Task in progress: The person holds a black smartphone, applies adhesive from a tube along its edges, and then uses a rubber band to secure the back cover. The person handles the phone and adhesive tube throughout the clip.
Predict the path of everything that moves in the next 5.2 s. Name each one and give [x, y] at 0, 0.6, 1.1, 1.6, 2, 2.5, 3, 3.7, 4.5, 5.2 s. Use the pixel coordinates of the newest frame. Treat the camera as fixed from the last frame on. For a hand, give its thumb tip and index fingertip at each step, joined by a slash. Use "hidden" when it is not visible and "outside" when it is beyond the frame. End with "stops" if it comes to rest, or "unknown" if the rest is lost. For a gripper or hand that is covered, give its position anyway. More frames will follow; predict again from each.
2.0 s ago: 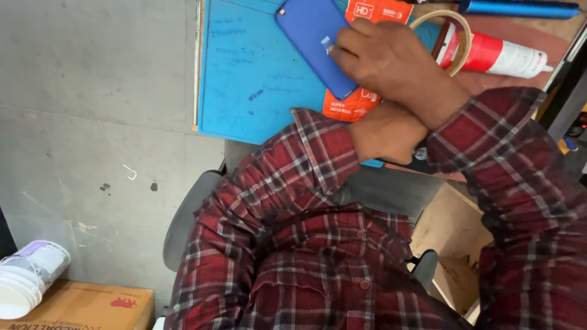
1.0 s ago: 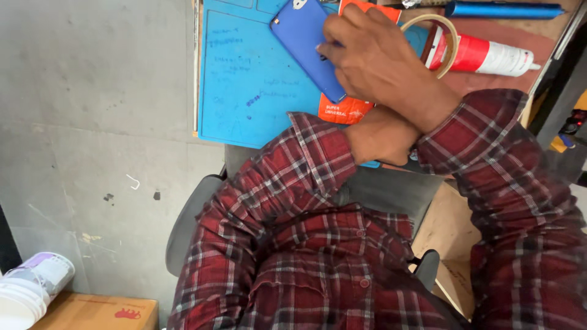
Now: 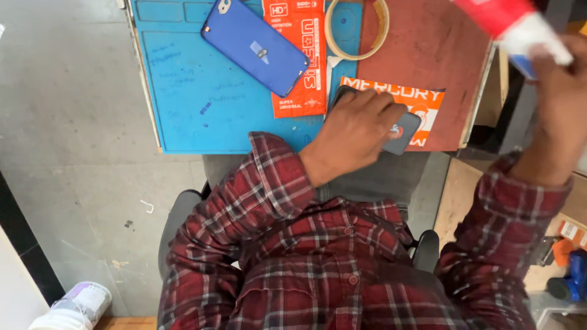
red and white adhesive tube: [506, 18] [449, 144] [439, 164] [451, 163] [461, 161] [489, 152] [499, 162] [511, 162] [501, 179] [488, 179]
black smartphone: [381, 122] [381, 122] [381, 122] [381, 122] [381, 122] [351, 138] [364, 133] [391, 120] [390, 115] [388, 115]
small white tube cap: [563, 57] [392, 148] [377, 151] [313, 126] [244, 111] [200, 132] stops
left hand: [392, 137]/[404, 113] [391, 155]/[389, 134] [383, 153]/[373, 143] [310, 125]/[308, 123] [257, 111]/[244, 97] [367, 125]/[376, 81] [353, 134]/[364, 97] [382, 119]/[379, 93] [370, 120]/[368, 109] [372, 120]/[368, 108]
right hand: [530, 54]/[535, 49] [437, 160]/[427, 128] [409, 177]/[419, 140] [433, 177]/[436, 138] [447, 173]/[442, 136] [494, 166]/[480, 140] [503, 176]/[487, 147] [510, 181]/[490, 142] [471, 181]/[484, 150] [449, 173]/[460, 143]

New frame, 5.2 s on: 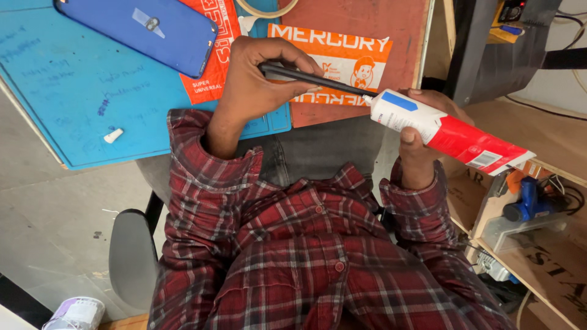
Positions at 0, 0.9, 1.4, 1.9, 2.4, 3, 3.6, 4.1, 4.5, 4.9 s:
red and white adhesive tube: [445, 134] [430, 146] [428, 150] [431, 152] [436, 152] [437, 151] [438, 150] [441, 150] [437, 148] [442, 150]
right hand: [405, 132]/[416, 95] [392, 141]/[415, 100] [391, 146]/[412, 105] [395, 147]/[416, 106] [399, 145]/[418, 106] [400, 146]/[420, 105] [400, 145]/[420, 105] [405, 146]/[424, 106] [400, 145]/[418, 104] [405, 145]/[422, 106]

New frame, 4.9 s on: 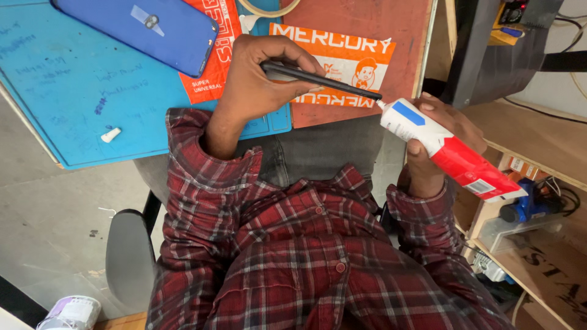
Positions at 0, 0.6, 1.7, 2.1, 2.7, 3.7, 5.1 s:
red and white adhesive tube: [446, 148] [452, 147] [453, 146] [454, 146] [455, 148] [442, 115] [434, 189]
black smartphone: [322, 81] [321, 80] [320, 81] [319, 81] [317, 80] [354, 95] [351, 100]
left hand: [318, 85]/[311, 72] [317, 84]/[308, 70] [317, 84]/[307, 70] [316, 82]/[307, 70] [314, 81]/[304, 70] [336, 113]/[335, 80] [331, 105]/[336, 83]
right hand: [409, 144]/[426, 104] [417, 144]/[431, 104] [418, 144]/[434, 104] [418, 145]/[432, 104] [426, 150]/[437, 108] [376, 98]/[462, 64] [392, 192]/[407, 125]

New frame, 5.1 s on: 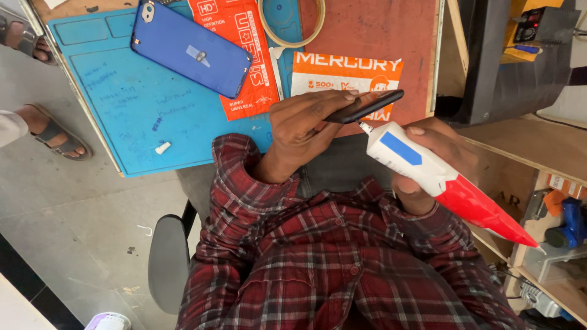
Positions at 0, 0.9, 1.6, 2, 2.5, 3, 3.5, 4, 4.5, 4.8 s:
red and white adhesive tube: [442, 182] [447, 182] [418, 195] [412, 202] [414, 201] [424, 198] [472, 159] [394, 188] [532, 164] [485, 172]
black smartphone: [363, 107] [365, 108] [366, 108] [366, 107] [366, 107] [365, 107] [363, 105] [361, 104] [344, 108] [340, 106]
left hand: [345, 112]/[349, 92] [343, 114]/[350, 93] [345, 115]/[352, 92] [348, 113]/[350, 91] [349, 114]/[349, 93] [345, 114]/[350, 93] [339, 113]/[347, 93] [340, 112]/[344, 92] [340, 109]/[336, 97] [337, 106]/[333, 96]
right hand: [402, 185]/[415, 126] [409, 188]/[421, 125] [372, 195]/[397, 139] [369, 195]/[398, 146] [369, 195]/[399, 146] [384, 192]/[413, 146] [448, 184]/[501, 113] [402, 190]/[385, 123] [518, 184]/[529, 113] [453, 185]/[467, 121]

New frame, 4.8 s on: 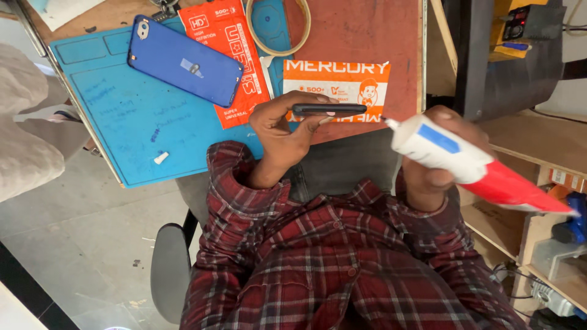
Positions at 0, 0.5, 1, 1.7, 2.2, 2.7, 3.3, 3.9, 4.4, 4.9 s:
red and white adhesive tube: [472, 168] [450, 165] [453, 167] [454, 167] [457, 167] [457, 167] [459, 168] [457, 168] stops
right hand: [442, 181]/[453, 118] [413, 174]/[419, 114] [414, 171]/[421, 116] [417, 170]/[421, 116] [420, 171]/[423, 114] [420, 171]/[422, 115] [422, 174]/[424, 116] [419, 173]/[421, 117] [414, 173]/[419, 115] [414, 170]/[420, 115]

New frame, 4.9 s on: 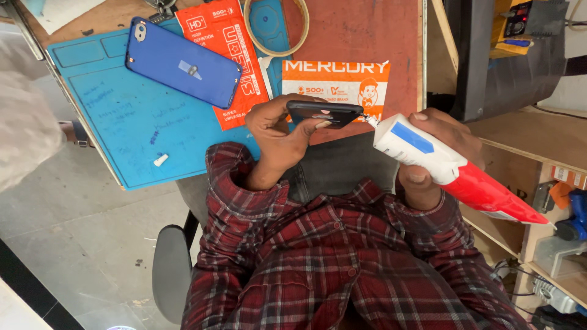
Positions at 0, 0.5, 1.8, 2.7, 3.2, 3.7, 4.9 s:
red and white adhesive tube: [453, 169] [451, 170] [440, 169] [442, 172] [442, 173] [444, 174] [428, 163]
right hand: [413, 172]/[419, 115] [409, 176]/[415, 116] [399, 176]/[405, 117] [402, 179]/[411, 116] [400, 180]/[412, 114] [405, 181]/[416, 117] [404, 197]/[470, 117]

